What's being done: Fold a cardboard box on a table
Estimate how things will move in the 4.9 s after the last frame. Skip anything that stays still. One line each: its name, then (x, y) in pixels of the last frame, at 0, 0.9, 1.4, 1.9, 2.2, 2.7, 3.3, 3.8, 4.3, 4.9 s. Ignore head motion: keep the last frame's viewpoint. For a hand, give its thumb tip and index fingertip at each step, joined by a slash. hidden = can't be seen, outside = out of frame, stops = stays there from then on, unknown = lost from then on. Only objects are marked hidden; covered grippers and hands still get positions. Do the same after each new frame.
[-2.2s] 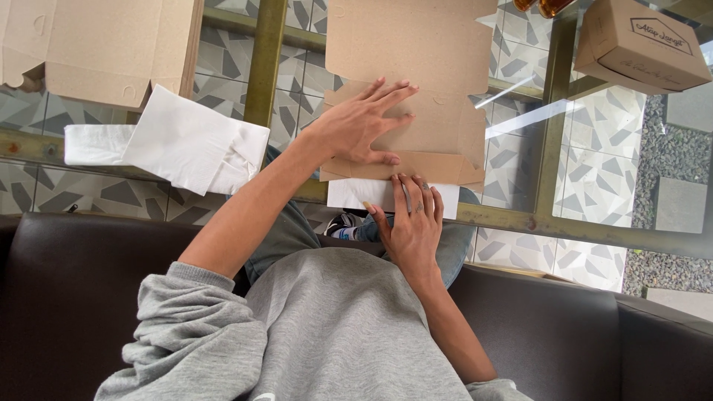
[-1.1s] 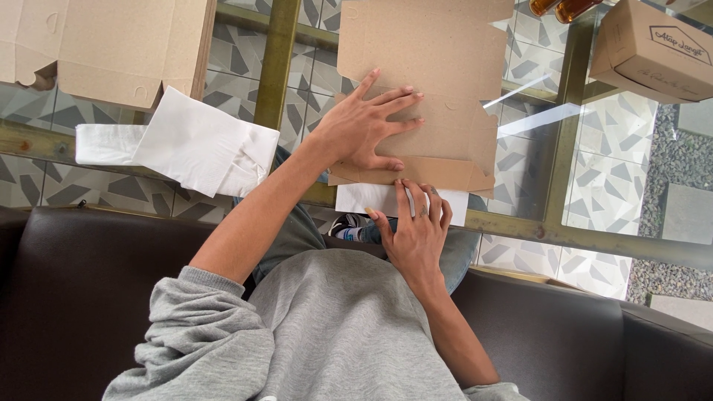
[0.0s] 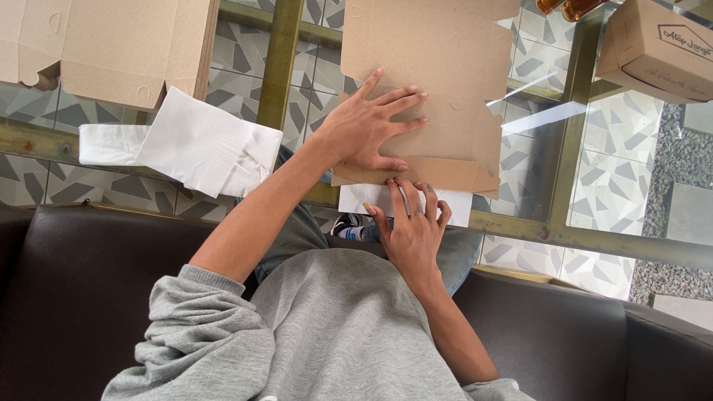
right hand: (370, 205)/(392, 183) (357, 206)/(381, 182) (348, 207)/(367, 181) (371, 200)/(389, 182) (387, 201)/(406, 182) (398, 202)/(415, 185) (414, 198)/(427, 185) (420, 199)/(434, 184) (433, 198)/(442, 185) (451, 199)/(462, 185)

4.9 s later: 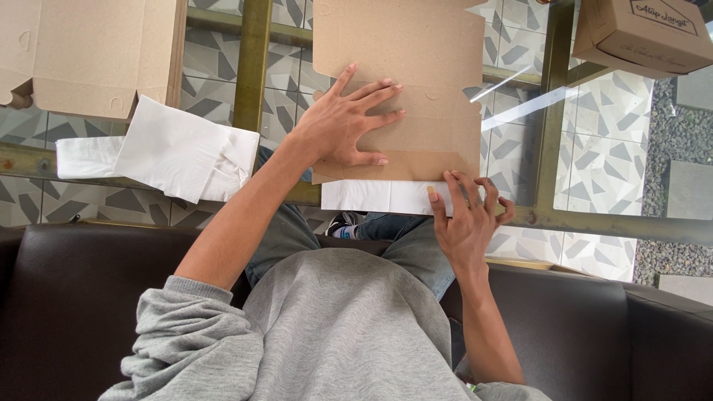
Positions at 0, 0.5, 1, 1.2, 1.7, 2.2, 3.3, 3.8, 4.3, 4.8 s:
left hand: (389, 163)/(404, 112) (388, 163)/(405, 114) (435, 161)/(431, 100) (432, 166)/(437, 105) stops
right hand: (435, 191)/(446, 176) (431, 192)/(445, 174) (431, 192)/(448, 176) (422, 198)/(447, 176) (414, 197)/(432, 175) (405, 198)/(424, 177) (399, 198)/(421, 181) (409, 194)/(430, 178) (413, 194)/(432, 181) (421, 194)/(440, 180)

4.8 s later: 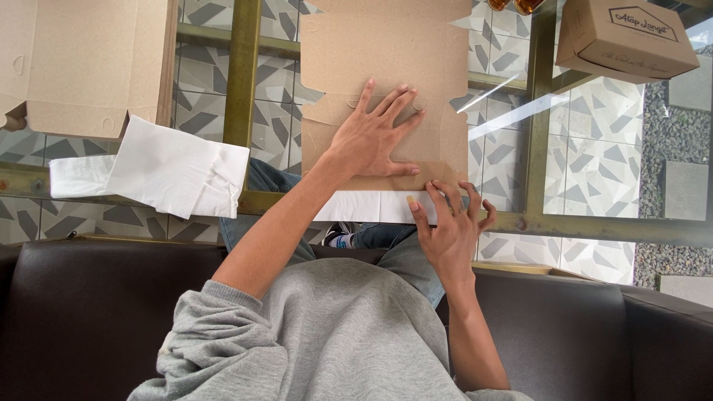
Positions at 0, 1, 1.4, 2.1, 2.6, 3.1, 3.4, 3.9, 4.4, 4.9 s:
flat brown cardboard box blank: (384, 90) (386, 90) (385, 89) (384, 93) (378, 98) (375, 97) (372, 94) (371, 98) (376, 104) (377, 121)
left hand: (421, 174)/(424, 116) (421, 174)/(425, 117) (422, 174)/(426, 116) (414, 147)/(417, 123) (343, 211)/(348, 171) (326, 200)/(343, 192) (327, 199)/(342, 191) (324, 197)/(327, 174) (327, 200)/(337, 185) (381, 231)/(374, 201)
right hand: (410, 202)/(429, 187) (362, 218)/(386, 190) (383, 216)/(402, 192) (401, 209)/(417, 195) (415, 207)/(442, 182) (414, 206)/(441, 179) (418, 208)/(437, 187) (405, 203)/(423, 177) (376, 200)/(380, 179) (396, 187)/(406, 176)

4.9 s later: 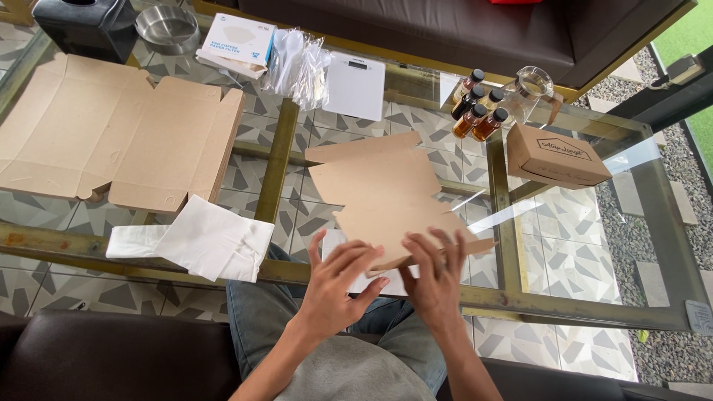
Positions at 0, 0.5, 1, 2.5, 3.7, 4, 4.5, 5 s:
flat brown cardboard box blank: (384, 200) (409, 203) (418, 222) (376, 234) (387, 224) (375, 227) stops
left hand: (389, 280)/(384, 255) (311, 228)/(320, 216) (279, 187)/(322, 196) (274, 199)/(291, 177) (311, 273)/(348, 246) (338, 282)/(350, 275) (330, 289)/(338, 281) (320, 287)/(341, 279)
right hand: (398, 253)/(405, 241) (481, 241)/(511, 225) (488, 241)/(537, 251) (449, 314)/(445, 319) (381, 293)/(372, 291) (364, 291)/(364, 289) (430, 308)/(455, 283) (437, 317)/(452, 301)

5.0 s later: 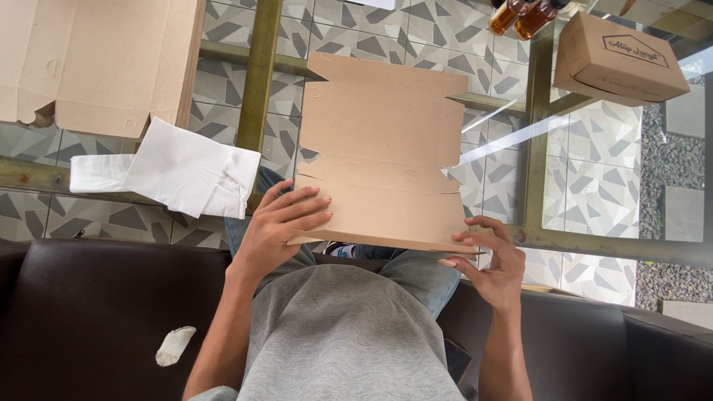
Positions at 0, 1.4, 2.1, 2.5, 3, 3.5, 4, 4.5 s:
flat brown cardboard box blank: (382, 159) (397, 157) (393, 156) (390, 159) (388, 156) (390, 155) (392, 154) (397, 129)
left hand: (314, 225)/(336, 217) (327, 228)/(354, 210) (318, 216)/(344, 202) (315, 217)/(344, 197) (315, 219)/(342, 195) (317, 220)/(342, 196) (319, 206)/(333, 196) (342, 165)/(338, 168)
right hand: (444, 258)/(464, 241) (441, 251)/(431, 217) (447, 213)/(434, 199) (446, 217)/(432, 201) (447, 218)/(431, 210) (443, 216)/(429, 206) (444, 216)/(436, 199) (442, 202)/(446, 183)

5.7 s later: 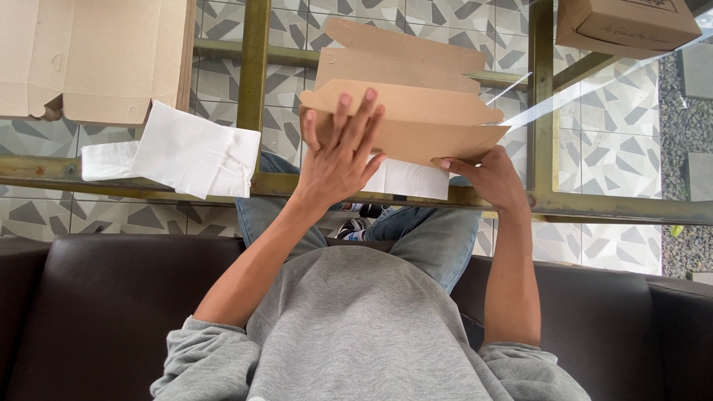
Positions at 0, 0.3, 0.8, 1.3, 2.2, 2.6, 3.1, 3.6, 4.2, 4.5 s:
left hand: (384, 148)/(384, 105) (392, 142)/(402, 102) (394, 140)/(398, 91) (394, 142)/(398, 94) (393, 146)/(397, 98) (390, 145)/(396, 101) (389, 147)/(395, 107) (390, 149)/(393, 111) (389, 150)/(388, 120) (385, 194)/(387, 167)
right hand: (445, 166)/(453, 145) (444, 163)/(454, 138) (438, 154)/(459, 132) (439, 156)/(488, 121) (379, 215)/(400, 153) (380, 213)/(398, 153) (377, 215)/(396, 156) (378, 216)/(394, 162) stops

